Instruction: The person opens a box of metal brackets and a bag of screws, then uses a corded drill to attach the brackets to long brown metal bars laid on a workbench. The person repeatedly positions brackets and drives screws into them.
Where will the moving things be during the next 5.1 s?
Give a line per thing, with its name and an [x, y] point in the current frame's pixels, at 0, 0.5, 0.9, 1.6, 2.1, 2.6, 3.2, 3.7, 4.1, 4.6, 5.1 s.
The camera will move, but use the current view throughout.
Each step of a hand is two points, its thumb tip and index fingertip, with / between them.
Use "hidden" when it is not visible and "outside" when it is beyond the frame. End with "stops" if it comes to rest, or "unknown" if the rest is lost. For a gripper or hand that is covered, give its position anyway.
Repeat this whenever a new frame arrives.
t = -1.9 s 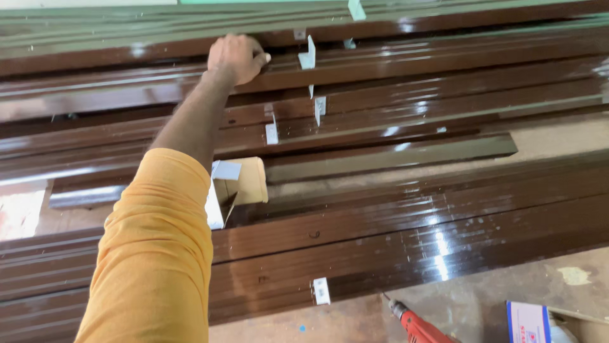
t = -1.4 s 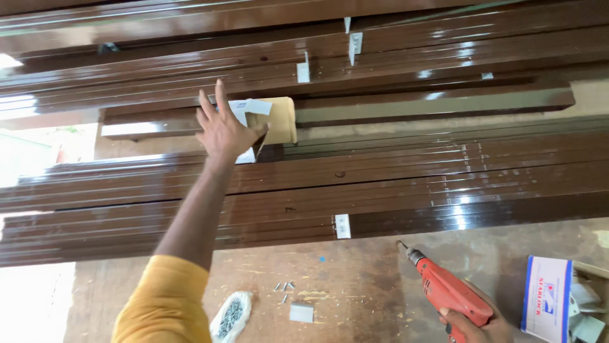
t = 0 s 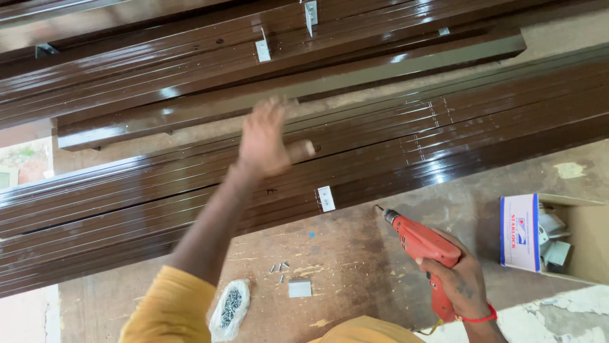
red corded drill: [425, 245] [433, 241] [434, 234] [440, 261] [431, 265] [448, 278] [451, 284] [449, 267] [433, 268] [418, 272] [435, 318]
open cardboard box of brackets: [552, 238] [552, 238] [552, 238] [552, 238] [552, 238] outside [347, 45] [298, 61] [287, 85] stops
long brown metal bar: [314, 174] [314, 174] [313, 172] [313, 133] [315, 140] [315, 140] [315, 140] [315, 140] [290, 150] [278, 181] [273, 300]
long brown metal bar with a fitted bracket: [341, 194] [337, 196] [333, 184] [313, 160] stops
left hand: [301, 145]/[292, 108] [265, 221]/[271, 225] [277, 210]/[278, 210] [291, 153]/[289, 122] [416, 194]/[438, 178] [509, 217]/[507, 205] [334, 91]/[339, 82] [314, 109]/[308, 104] [264, 178]/[262, 141] [226, 199]/[233, 171] [201, 322]/[209, 301]
right hand: [420, 260]/[427, 231] [428, 251]/[436, 228] [428, 246]/[440, 220] [435, 274]/[449, 250] [434, 278]/[436, 258] [444, 273]/[447, 248] [438, 268]/[438, 244] [444, 277]/[450, 254] [430, 287]/[440, 257] [417, 292]/[429, 260] [431, 342]/[443, 307]

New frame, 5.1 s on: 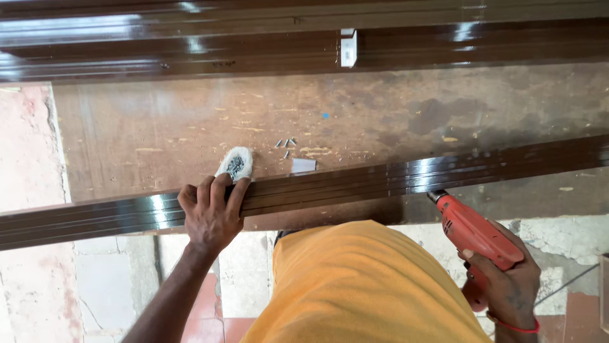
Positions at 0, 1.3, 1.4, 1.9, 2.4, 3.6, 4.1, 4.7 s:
red corded drill: [478, 234] [439, 239] [439, 243] [431, 239] [355, 253] [354, 223] [356, 228] [415, 223]
long brown metal bar: [319, 189] [319, 170] [318, 186] [318, 160] [369, 175] [369, 175] [369, 175] [399, 176]
left hand: [234, 195]/[244, 177] [284, 194]/[271, 156] [283, 207]/[270, 169] [273, 186]/[260, 145] [238, 178]/[223, 146] [192, 206]/[165, 170] [224, 178]/[204, 153] [215, 198]/[200, 167]
right hand: [467, 254]/[488, 226] [436, 267]/[449, 222] [440, 274]/[454, 228] [428, 268]/[440, 224] [357, 280]/[367, 238] [346, 243]/[361, 210] [351, 250]/[362, 220] [405, 244]/[423, 208]

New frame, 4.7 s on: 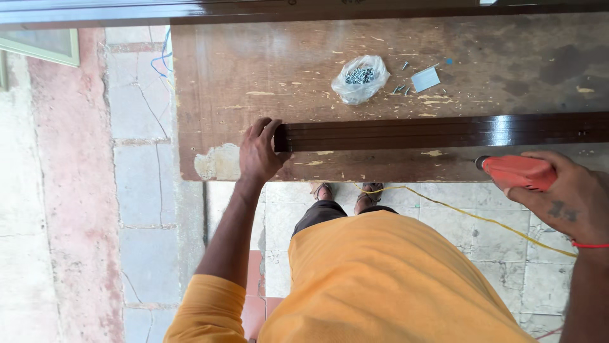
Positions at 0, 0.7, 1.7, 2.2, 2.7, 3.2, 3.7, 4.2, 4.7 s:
red corded drill: [519, 171] [511, 171] [514, 178] [510, 179] [515, 182] [491, 182] [432, 190] [392, 207] [417, 195]
silver angle bracket: [425, 79] [421, 81] [305, 151] [304, 148] [304, 148] [304, 148] [304, 148] [304, 148] [301, 143]
small silver screw: [404, 66] [404, 66] [404, 66] [404, 66] [382, 86] [359, 107] [305, 147] [266, 155] [293, 120]
left hand: [288, 155]/[277, 121] [405, 93]/[414, 78] [301, 148]/[296, 134] [344, 163]/[325, 111] [397, 68]/[392, 51] [344, 110]/[347, 107] [292, 149]/[305, 146] [275, 151]/[288, 152] [305, 157]/[296, 134]
right hand: [507, 192]/[527, 156] [504, 194]/[525, 154] [506, 202]/[523, 162] [507, 206]/[525, 167] [508, 203]/[523, 167] [496, 210]/[498, 164] [440, 224]/[441, 169] [398, 244]/[401, 186] [418, 232]/[433, 180]

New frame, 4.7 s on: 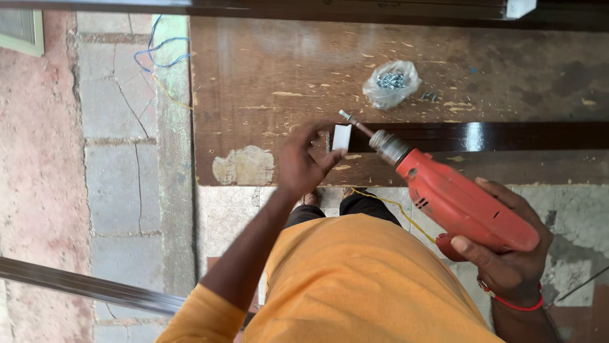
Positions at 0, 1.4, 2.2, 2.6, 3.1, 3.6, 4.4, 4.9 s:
red corded drill: [463, 202] [502, 219] [498, 216] [493, 211] [491, 210] [491, 203] [410, 154] [394, 139]
silver angle bracket: [341, 138] [340, 141] [336, 143] [338, 142] [337, 141] [336, 140] [362, 139] [373, 136]
small silver screw: [344, 114] [413, 116] [410, 115] [398, 114] [395, 113] [393, 110] [344, 134] [341, 128]
left hand: [342, 152]/[333, 128] [340, 159]/[339, 126] [338, 159]/[337, 127] [341, 159]/[337, 126] [341, 158]/[337, 125] [342, 155]/[338, 123] [358, 156]/[354, 124] [363, 152]/[363, 123]
right hand: [463, 239]/[481, 188] [496, 249]/[519, 207] [494, 247]/[516, 205] [488, 241]/[509, 201] [487, 240]/[508, 200] [483, 232]/[508, 187] [415, 185]/[414, 131] [407, 170]/[386, 118]

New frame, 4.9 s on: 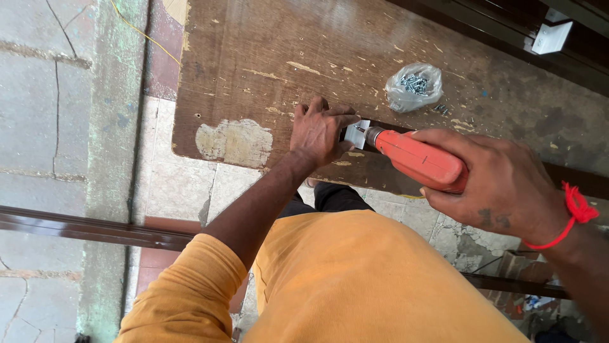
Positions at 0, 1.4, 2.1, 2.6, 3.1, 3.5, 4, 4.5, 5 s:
red corded drill: [419, 159] [546, 178] [534, 234] [526, 227] [496, 220] [489, 220] [500, 219] [449, 215] [419, 189]
silver angle bracket: [357, 133] [354, 135] [329, 129] [329, 129] [329, 129] [329, 129] [349, 123] [345, 129] [359, 130]
small silver screw: hidden hidden hidden [369, 71] [357, 101] [345, 110] [363, 77] [354, 136] [361, 140]
left hand: [348, 150]/[355, 119] [352, 152]/[360, 121] [376, 77]/[369, 69] [414, 77]/[419, 75] [392, 106]/[401, 105] [372, 111]/[371, 116] [355, 122]/[354, 124] [340, 142]/[338, 145] [348, 140]/[348, 144]
right hand: [424, 193]/[417, 135] [524, 211]/[557, 158] [518, 251]/[544, 227] [511, 249]/[538, 218] [481, 251]/[511, 205] [475, 255]/[502, 202] [478, 252]/[518, 206] [443, 245]/[468, 195] [421, 220]/[426, 167]

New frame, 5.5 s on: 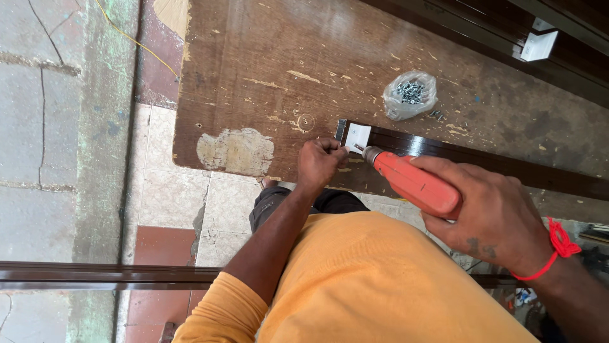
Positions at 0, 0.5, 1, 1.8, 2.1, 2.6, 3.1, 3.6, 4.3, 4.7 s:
red corded drill: [416, 184] [405, 177] [403, 173] [487, 182] [502, 188] [497, 209] [484, 209] [479, 206] [441, 200] [438, 200]
silver angle bracket: [358, 137] [356, 133] [360, 138] [425, 168] [425, 168] [425, 168] [425, 168] [399, 156] [374, 145] [373, 145]
small silver screw: hidden hidden hidden hidden hidden [387, 118] [376, 129] [370, 119] [378, 150] [376, 151]
left hand: [345, 149]/[343, 153] [347, 150]/[345, 154] [346, 151]/[345, 149] [321, 159]/[319, 151] [316, 152]/[315, 147] [379, 114]/[383, 116] [370, 119]/[366, 115] [362, 124]/[355, 115] [360, 154]/[354, 152] [360, 155]/[354, 153]
right hand: [424, 214]/[418, 161] [425, 203]/[397, 152] [416, 196]/[392, 145] [473, 194]/[490, 169] [487, 200]/[509, 175] [489, 242]/[509, 193] [479, 244]/[493, 195] [468, 243]/[492, 190] [441, 234]/[450, 177] [440, 233]/[445, 175]

